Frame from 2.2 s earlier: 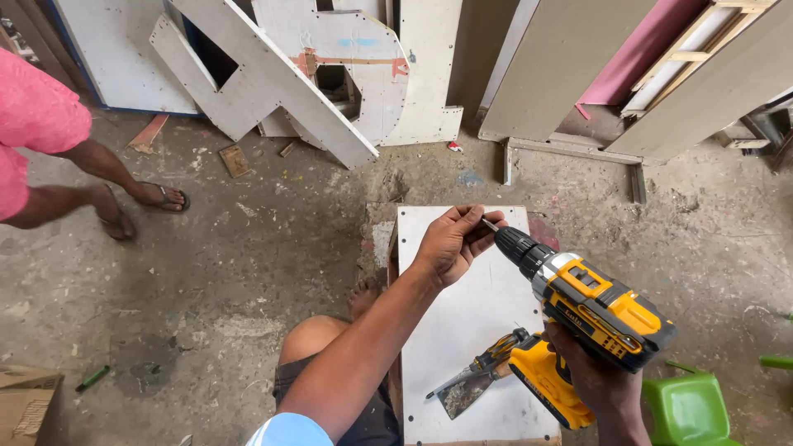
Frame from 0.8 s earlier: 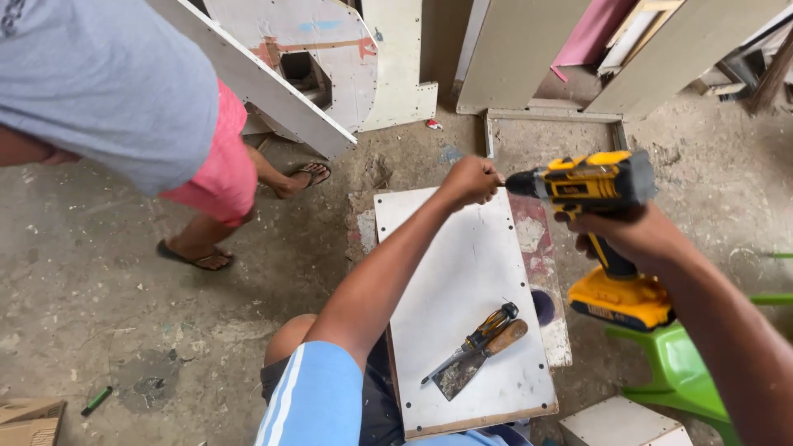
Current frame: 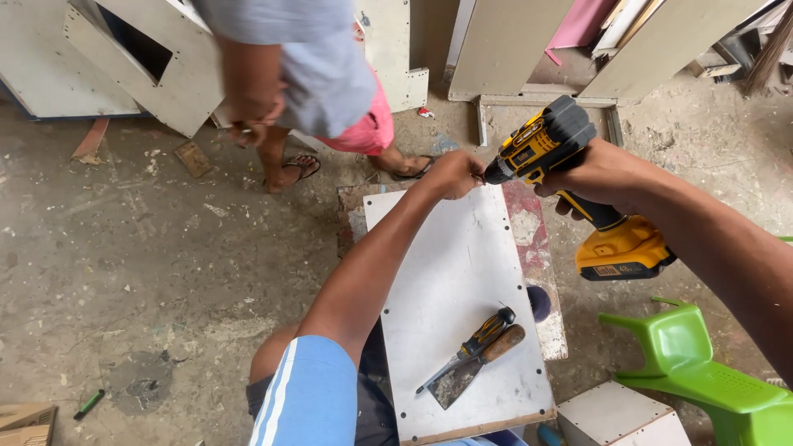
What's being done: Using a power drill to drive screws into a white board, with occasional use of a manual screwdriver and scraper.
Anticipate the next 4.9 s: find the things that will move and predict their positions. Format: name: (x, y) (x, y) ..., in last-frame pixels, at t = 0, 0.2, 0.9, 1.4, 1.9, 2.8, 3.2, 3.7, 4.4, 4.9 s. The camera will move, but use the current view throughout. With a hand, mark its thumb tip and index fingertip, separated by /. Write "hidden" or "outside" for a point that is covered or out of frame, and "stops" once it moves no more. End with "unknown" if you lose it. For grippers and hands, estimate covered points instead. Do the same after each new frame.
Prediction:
yellow and black cordless drill: (570, 180) (568, 177) (578, 181) (584, 180) (584, 177) (575, 176) (578, 174) (582, 173) (580, 167) (580, 157)
left hand: (477, 181)/(489, 187) (477, 183)/(487, 186) (545, 98)/(552, 99) (567, 106)/(562, 95) (555, 98)/(561, 100) (541, 103)/(542, 109) (545, 100)/(548, 99) (556, 100)/(550, 90) (549, 93)/(542, 109) (546, 82)/(549, 89)
right hand: (543, 192)/(537, 179) (540, 190)/(534, 176) (548, 193)/(539, 178) (549, 186)/(544, 178) (547, 183)/(536, 182) (538, 185)/(543, 184) (548, 182)/(538, 185) (550, 186)/(545, 179) (550, 180)/(541, 183) (553, 170)/(534, 173)

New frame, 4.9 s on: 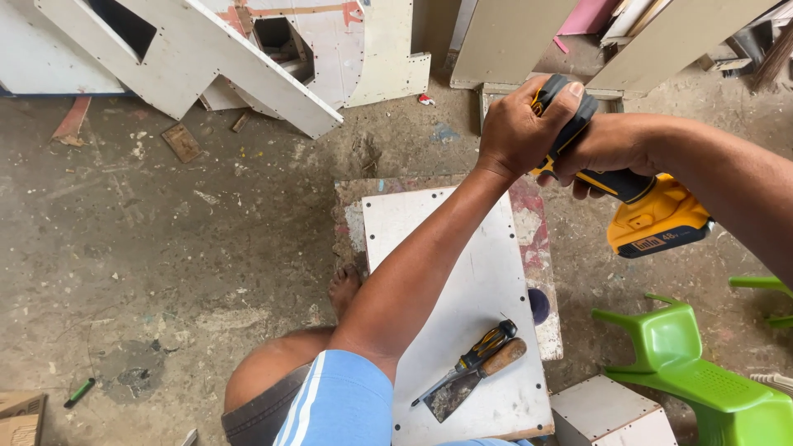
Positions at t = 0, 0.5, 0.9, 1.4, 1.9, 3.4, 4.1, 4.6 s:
yellow and black cordless drill: (600, 171) (595, 163) (597, 162) (587, 162) (588, 164) (579, 162) (576, 164) (585, 168)
left hand: (571, 90)/(571, 95) (561, 82)/(555, 104) (562, 81)/(553, 104) (546, 91)/(543, 109) (547, 94)/(540, 116) (536, 104)/(528, 117) (531, 106)/(528, 109) (543, 103)/(536, 118)
right hand: (568, 182)/(547, 182) (564, 176)/(553, 177) (567, 173)/(556, 179) (552, 180)/(540, 181) (556, 176)/(536, 177) (541, 185)/(549, 182) (531, 172)/(536, 169) (539, 182)/(544, 178)

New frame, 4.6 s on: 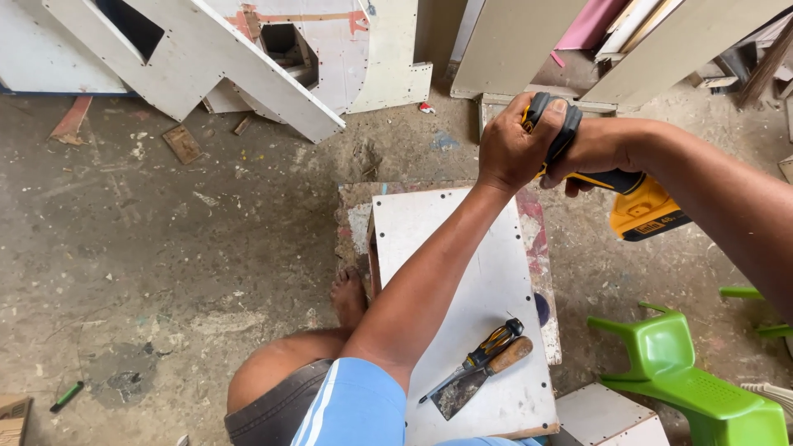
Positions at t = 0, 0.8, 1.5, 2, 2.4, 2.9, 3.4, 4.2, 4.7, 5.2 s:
yellow and black cordless drill: (592, 170) (590, 163) (592, 150) (597, 155) (592, 181) (587, 170) (693, 237) (695, 423) (592, 343) (483, 285)
left hand: (555, 106)/(546, 121) (557, 96)/(544, 117) (558, 81)/(546, 107) (568, 84)/(557, 101) (463, 179)/(470, 185) (471, 195)/(489, 171) (482, 179)/(477, 190) (475, 179)/(471, 191) (437, 277)/(439, 279) (401, 295)/(406, 291)
right hand: (546, 184)/(551, 181) (551, 181)/(558, 176) (552, 173)/(564, 166) (552, 177)/(553, 168) (573, 204)/(561, 195) (568, 194)/(554, 180) (664, 256)/(652, 216) (676, 414)/(673, 383) (596, 387)/(596, 304) (488, 281)/(452, 267)

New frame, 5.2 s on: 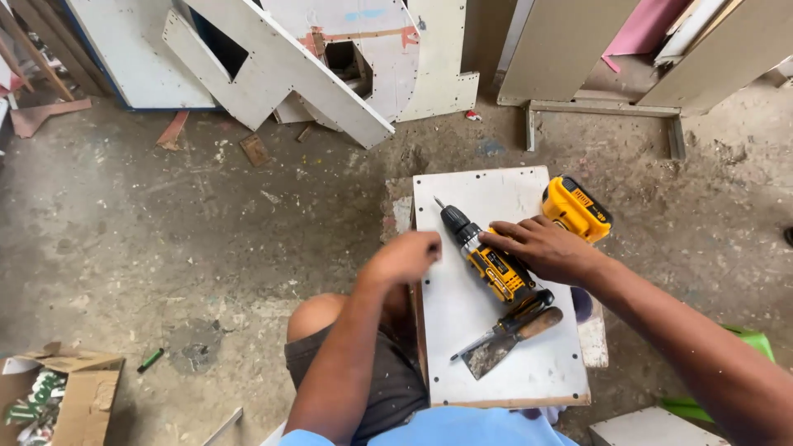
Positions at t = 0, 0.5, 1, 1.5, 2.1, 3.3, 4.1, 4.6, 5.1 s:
yellow and black cordless drill: (514, 258) (515, 279) stops
wooden-handled scraper: (511, 341) (509, 345) (510, 360) (608, 242) (561, 189) (559, 194) (569, 189) (559, 196) (565, 181)
left hand: (434, 255)/(440, 254) (471, 206)/(478, 212) (425, 183)/(427, 188) (464, 176)/(448, 174) (448, 164)/(440, 179) (430, 163)/(430, 182) stops
right hand: (518, 250)/(483, 234) (535, 341)/(530, 321) (539, 385)/(519, 354) (595, 229)/(591, 232) (535, 171)/(543, 180) (528, 172)/(530, 179) (531, 168)/(541, 183) (530, 172)/(528, 183) (523, 168)/(527, 178)

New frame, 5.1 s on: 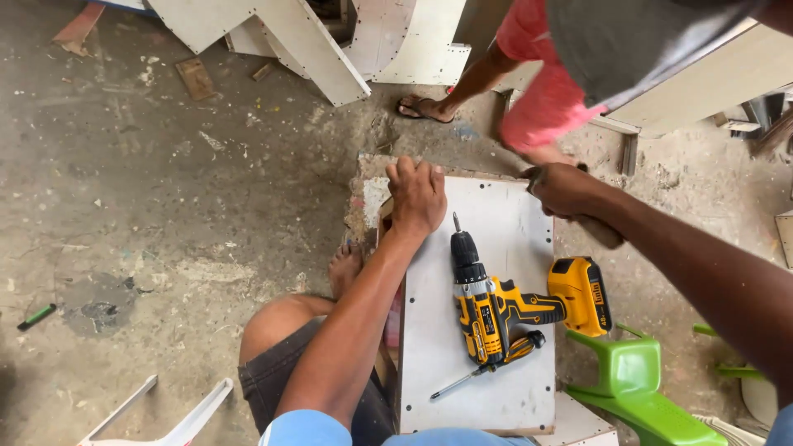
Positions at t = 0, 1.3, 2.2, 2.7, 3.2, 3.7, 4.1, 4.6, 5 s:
wooden-handled scraper: (570, 208) (568, 196) (586, 183) (538, 194) (561, 230) (540, 184) (574, 222) (546, 182) (537, 192)
left hand: (438, 169)/(430, 182) (441, 168)/(433, 181) (439, 168)/(430, 182) (442, 170)/(433, 186) (442, 167)/(433, 180) (442, 171)/(433, 183) (443, 170)/(435, 182) (443, 167)/(436, 175) (431, 166)/(434, 165)
right hand: (535, 188)/(534, 198) (550, 193)/(552, 200) (562, 194)/(557, 193) (539, 203)/(539, 206) (544, 195)/(541, 205) (545, 191)/(540, 188) (543, 191)/(543, 202) (548, 192)/(540, 195) (534, 198)/(530, 190)

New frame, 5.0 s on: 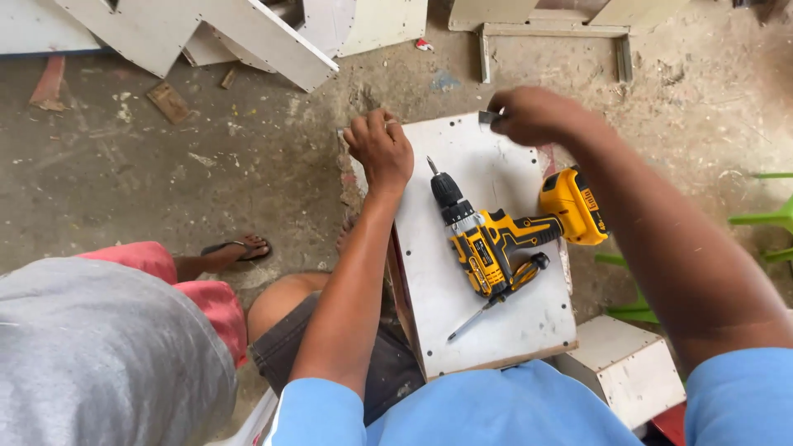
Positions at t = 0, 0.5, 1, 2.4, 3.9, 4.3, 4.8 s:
yellow and black cordless drill: (502, 242) (502, 242) (512, 243) (636, 196) (617, 98) (617, 98) (625, 101)
wooden-handled scraper: (498, 119) (489, 179) (507, 182) stops
small dark screw: hidden (403, 100) (410, 91) (500, 138) (500, 113) (501, 115) hidden
left hand: (387, 124)/(391, 122) (410, 111)/(416, 93) (415, 92)/(422, 78) (497, 144)/(511, 137) (507, 112)/(512, 108) (506, 113)/(513, 112) (611, 3)/(605, 16)
right hand: (494, 125)/(491, 119) (537, 254)/(500, 205) (526, 265)/(504, 224) (607, 214)/(607, 186) (580, 113)/(592, 98) (585, 117)/(594, 102) (577, 117)/(577, 113)

